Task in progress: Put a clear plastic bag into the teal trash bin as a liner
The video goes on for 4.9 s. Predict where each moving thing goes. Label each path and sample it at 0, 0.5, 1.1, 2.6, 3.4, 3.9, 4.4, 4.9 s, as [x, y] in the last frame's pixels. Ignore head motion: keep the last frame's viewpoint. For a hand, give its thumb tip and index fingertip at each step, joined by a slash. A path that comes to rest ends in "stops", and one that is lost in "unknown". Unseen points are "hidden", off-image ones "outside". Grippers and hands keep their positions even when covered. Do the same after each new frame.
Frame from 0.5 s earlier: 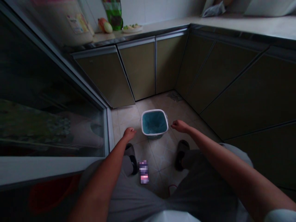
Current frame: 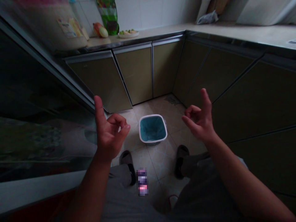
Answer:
white hinged bin rim: [153, 128] [153, 128] [153, 128] [150, 109] [149, 104] stops
left hand: [130, 124]/[105, 98] [129, 115]/[118, 101] [138, 130]/[137, 130] [145, 150]/[147, 142] [145, 145]/[147, 141] [135, 127]/[135, 129] [137, 127]/[136, 129] [132, 126]/[132, 128]
right hand: [180, 115]/[195, 91] [177, 117]/[181, 97] [166, 123]/[165, 123] [160, 107]/[159, 104] [160, 108]/[160, 99] [170, 123]/[169, 124] unknown

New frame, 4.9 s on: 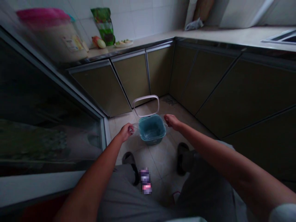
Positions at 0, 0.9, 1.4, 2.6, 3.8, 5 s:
clear plastic bag: [151, 128] [167, 148] [157, 151] [155, 149] [157, 154] [157, 154]
left hand: [132, 125]/[131, 127] [117, 148]/[125, 134] [132, 140]/[134, 138] [136, 134]/[133, 129] [143, 137]/[137, 143] [81, 98]/[110, 115]
right hand: [164, 116]/[166, 118] [209, 143]/[209, 148] [181, 136]/[182, 138] [171, 124]/[175, 123] [164, 140]/[167, 142] unknown

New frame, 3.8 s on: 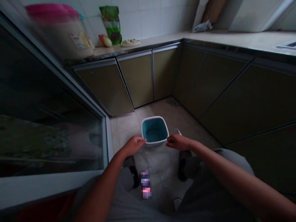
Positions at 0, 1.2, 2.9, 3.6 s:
white hinged bin rim: [155, 130] [155, 130] [154, 128] [150, 108]
left hand: [147, 140]/[140, 145] [89, 98]/[116, 117] unknown

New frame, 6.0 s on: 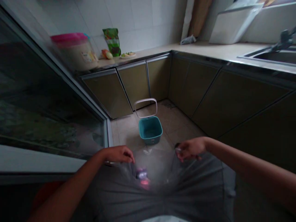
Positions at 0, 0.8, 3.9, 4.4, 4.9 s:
clear plastic bag: [155, 168] [155, 120] [151, 130] stops
left hand: [133, 164]/[133, 165] [124, 125]/[125, 113] [138, 127]/[141, 128] [140, 132]/[143, 132] [135, 127]/[135, 126]
right hand: [177, 158]/[179, 160] [172, 108]/[169, 94] unknown

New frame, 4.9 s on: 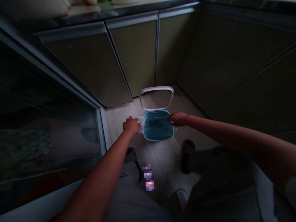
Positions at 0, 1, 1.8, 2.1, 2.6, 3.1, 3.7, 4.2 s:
left hand: [139, 123]/[138, 121] [147, 132]/[147, 128] [144, 115]/[144, 113] [147, 126]/[147, 123] [145, 133]/[145, 131] [143, 133]/[143, 133] [142, 138]/[143, 138] [142, 143]/[142, 145]

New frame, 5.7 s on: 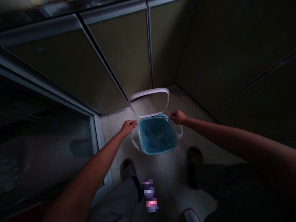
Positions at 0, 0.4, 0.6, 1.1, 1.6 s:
left hand: [138, 121]/[138, 124] [139, 119]/[138, 124] [140, 120]/[139, 124] [132, 116]/[132, 111] [136, 128]/[137, 124]
right hand: [170, 117]/[170, 119] [168, 115]/[169, 116] [168, 115]/[169, 116] [162, 138]/[163, 138] [183, 122]/[182, 124]

